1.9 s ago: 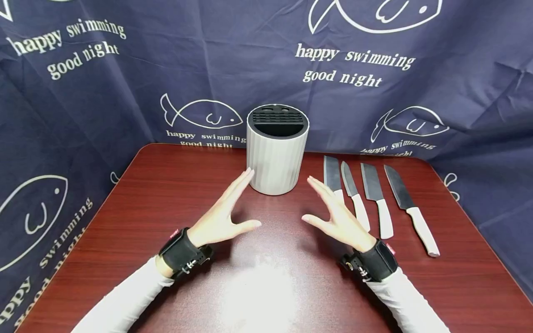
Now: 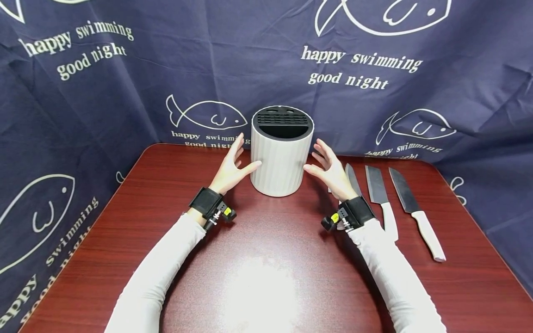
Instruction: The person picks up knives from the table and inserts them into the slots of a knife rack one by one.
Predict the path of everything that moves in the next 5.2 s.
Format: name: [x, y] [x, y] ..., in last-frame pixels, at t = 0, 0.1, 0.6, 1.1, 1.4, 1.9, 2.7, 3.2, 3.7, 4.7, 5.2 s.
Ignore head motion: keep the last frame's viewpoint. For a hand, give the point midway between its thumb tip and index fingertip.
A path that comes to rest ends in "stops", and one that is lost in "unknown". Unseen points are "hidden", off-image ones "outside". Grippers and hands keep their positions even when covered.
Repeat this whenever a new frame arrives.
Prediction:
white ribbed cylindrical knife rack: [281, 153] [281, 153] [281, 153] [282, 153] [282, 153] [281, 153] [281, 155] [281, 158] [282, 161] [283, 171] [284, 177]
right hand: [312, 152] [310, 152] [304, 150] [302, 151] [301, 151] [301, 152] [301, 155] [302, 158] [302, 162] [304, 172] [306, 179]

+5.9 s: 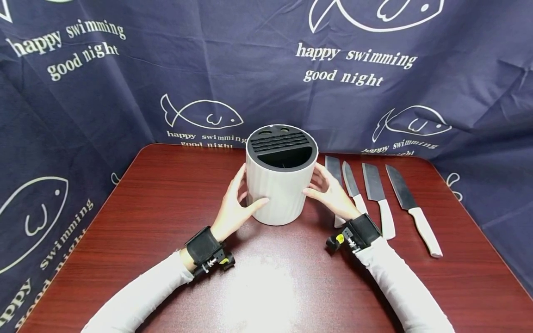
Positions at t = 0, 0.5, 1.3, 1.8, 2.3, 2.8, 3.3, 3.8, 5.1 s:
left hand: [252, 182] [249, 179] [241, 145] [247, 151] [247, 159] [248, 164] [249, 167] [243, 154] [251, 167]
right hand: [303, 176] [310, 170] [304, 185] [303, 183] [304, 178] [304, 174] [303, 170] [319, 168] [304, 176]

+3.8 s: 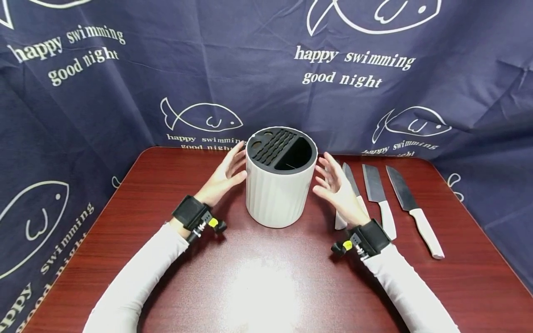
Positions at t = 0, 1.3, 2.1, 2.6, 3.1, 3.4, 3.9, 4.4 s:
left hand: [243, 156] [250, 169] stops
right hand: [319, 170] [304, 178] [303, 174] [303, 174] [314, 175] [326, 184] [336, 197] [340, 206]

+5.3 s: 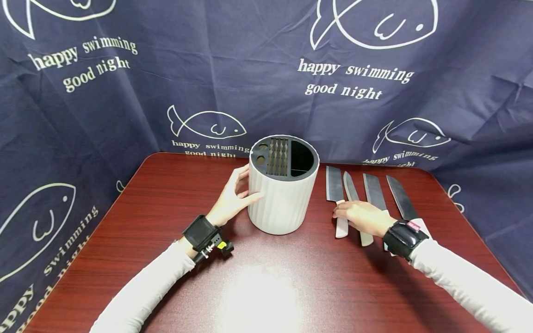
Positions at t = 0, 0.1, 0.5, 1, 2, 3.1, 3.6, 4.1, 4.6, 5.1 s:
square-bladed knife with pale pink handle: [338, 200] [339, 199] [338, 199] [338, 199] [342, 186] [348, 169] [350, 166] [351, 162] [354, 157] [357, 144]
right hand: [340, 218] [340, 218] [340, 217] [340, 216] [346, 201] [352, 171] [356, 164] [362, 155] [367, 145] [379, 131]

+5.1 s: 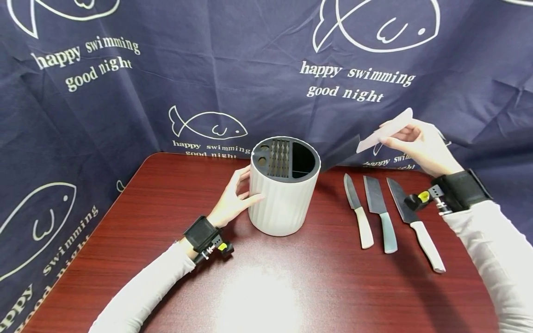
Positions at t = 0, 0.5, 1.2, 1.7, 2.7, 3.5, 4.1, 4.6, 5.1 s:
square-bladed knife with pale pink handle: [359, 146] [367, 138] [379, 122] [375, 121] [349, 132] [340, 126] [331, 120] [323, 116] [319, 117]
right hand: [381, 134] [396, 128] [416, 117] [413, 116] [385, 122] [376, 110] [365, 96] [354, 89] [348, 88]

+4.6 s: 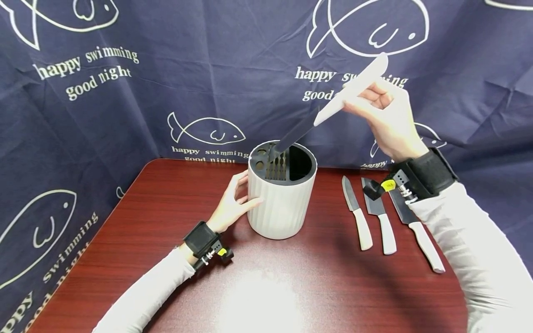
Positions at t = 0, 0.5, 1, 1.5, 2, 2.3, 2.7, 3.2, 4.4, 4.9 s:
square-bladed knife with pale pink handle: [316, 119] [312, 120] [292, 143] [274, 160] [270, 166] stops
right hand: [346, 93] [340, 92] [314, 115] [286, 139] [279, 146] [278, 147] [276, 146] [275, 146] [273, 145] [286, 147]

